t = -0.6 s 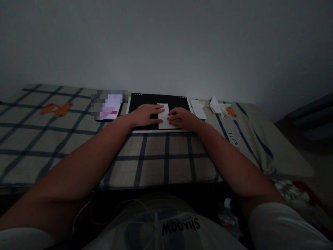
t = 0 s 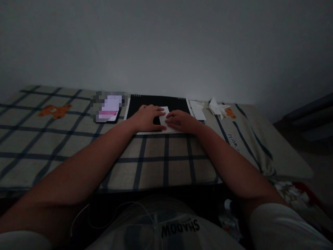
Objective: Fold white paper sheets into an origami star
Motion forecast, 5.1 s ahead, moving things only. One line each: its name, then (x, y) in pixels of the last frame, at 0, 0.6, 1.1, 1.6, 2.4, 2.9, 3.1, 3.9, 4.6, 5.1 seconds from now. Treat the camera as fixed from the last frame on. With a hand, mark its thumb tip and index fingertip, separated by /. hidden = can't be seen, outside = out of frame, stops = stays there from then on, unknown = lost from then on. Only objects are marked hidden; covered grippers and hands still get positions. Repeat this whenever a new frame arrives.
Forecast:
white paper sheet folded into a triangle: (165, 120) (164, 121) (164, 121) (164, 121) (164, 121) (164, 121) (168, 123) (168, 110) (174, 114) (162, 123)
left hand: (166, 128)/(166, 115) (159, 112)/(164, 111) (162, 118)/(163, 109) (158, 108)/(161, 106) (162, 122)/(162, 106) (163, 125)/(161, 109) (164, 126)/(162, 108) (153, 97)/(159, 93) (167, 109)/(170, 92) (163, 111)/(160, 114)
right hand: (168, 125)/(165, 125) (169, 126)/(166, 127) (169, 126)/(166, 127) (169, 126)/(166, 127) (169, 126)/(165, 126) (168, 126)/(165, 125) (168, 120)/(167, 117) (172, 109)/(174, 110) (174, 105)/(167, 105) (179, 101)/(175, 105)

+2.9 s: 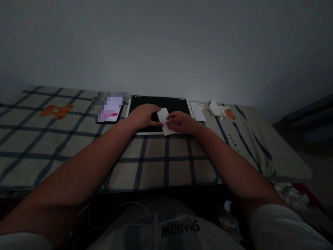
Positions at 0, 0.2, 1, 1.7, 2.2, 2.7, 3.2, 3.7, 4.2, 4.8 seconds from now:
white paper sheet folded into a triangle: (165, 122) (168, 124) (168, 111) (175, 115) (163, 123) (160, 133) (160, 138) stops
left hand: (164, 126)/(162, 110) (164, 127)/(163, 109) (154, 98)/(159, 94) (168, 110)/(171, 93) (164, 112)/(161, 115) (165, 109)/(167, 112) (167, 114)/(166, 114) (167, 113)/(166, 116) stops
right hand: (169, 126)/(166, 125) (169, 120)/(168, 118) (173, 110)/(175, 111) (175, 106)/(168, 105) (180, 102)/(175, 106) (169, 113)/(172, 113) (169, 113)/(169, 113) (168, 114)/(167, 114) stops

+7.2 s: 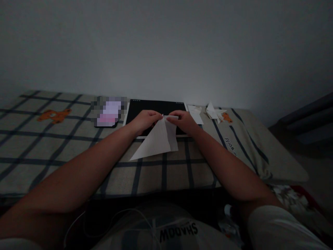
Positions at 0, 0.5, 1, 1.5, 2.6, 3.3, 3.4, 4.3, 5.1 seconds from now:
white paper sheet folded into a triangle: (157, 140) (157, 134) (157, 135) (157, 134) (156, 135) (166, 113) (166, 117) (165, 129) (163, 129)
left hand: (163, 117)/(163, 120) (165, 116)/(164, 119) (165, 117)/(160, 120) (165, 117)/(160, 119) (163, 116)/(162, 118) (157, 117)/(160, 116) (155, 122)/(160, 121) (165, 132)/(167, 122) (163, 127)/(167, 118)
right hand: (167, 119)/(168, 119) (168, 118)/(168, 114) (170, 115)/(171, 117) (170, 114)/(169, 116) (167, 119)/(167, 117) (178, 112)/(175, 113) (177, 117)/(173, 119) (173, 115)/(172, 115) (174, 119)/(171, 117)

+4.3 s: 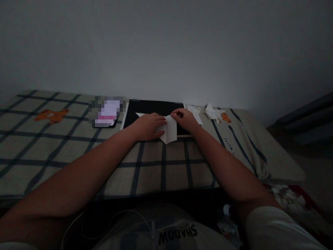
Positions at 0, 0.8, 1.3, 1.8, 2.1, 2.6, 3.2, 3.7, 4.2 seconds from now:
left hand: (164, 132)/(166, 122) (162, 127)/(166, 118) (163, 128)/(166, 119) (163, 127)/(165, 119) (163, 126)/(164, 119) (164, 124)/(164, 119) stops

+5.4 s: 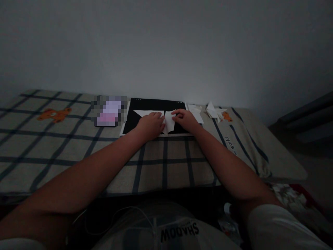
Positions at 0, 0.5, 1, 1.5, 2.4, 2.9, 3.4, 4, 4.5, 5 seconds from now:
white paper sheet folded into a triangle: (155, 117) (155, 116) (155, 112) (155, 111) stops
rectangular white paper strip: (170, 121) (171, 122) (169, 118) (169, 118) (169, 118) (169, 116) (170, 116) (170, 114) (171, 114) (174, 115)

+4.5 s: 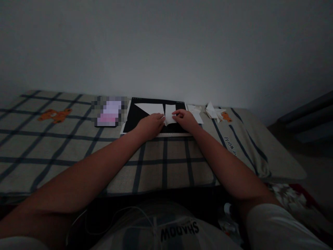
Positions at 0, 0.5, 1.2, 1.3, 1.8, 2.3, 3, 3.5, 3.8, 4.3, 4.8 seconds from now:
rectangular white paper strip: (171, 114) (174, 116) (173, 106) (170, 109) (160, 107) (166, 108) (168, 110) (165, 117) stops
left hand: (165, 124)/(166, 120) (166, 126)/(167, 119) (166, 123)/(167, 118) (164, 117)/(166, 113) (158, 110)/(156, 109) (162, 114)/(163, 108) (165, 116)/(164, 111) (162, 115)/(161, 116) (164, 112)/(162, 111) (163, 115)/(158, 116) (163, 115)/(158, 116)
right hand: (174, 117)/(172, 115) (177, 120)/(173, 117) (178, 112)/(175, 110) (176, 112)/(173, 110) (171, 118)/(164, 115) (171, 112)/(174, 117) (170, 113)/(172, 117) (168, 116)/(168, 114) (169, 116)/(170, 120) stops

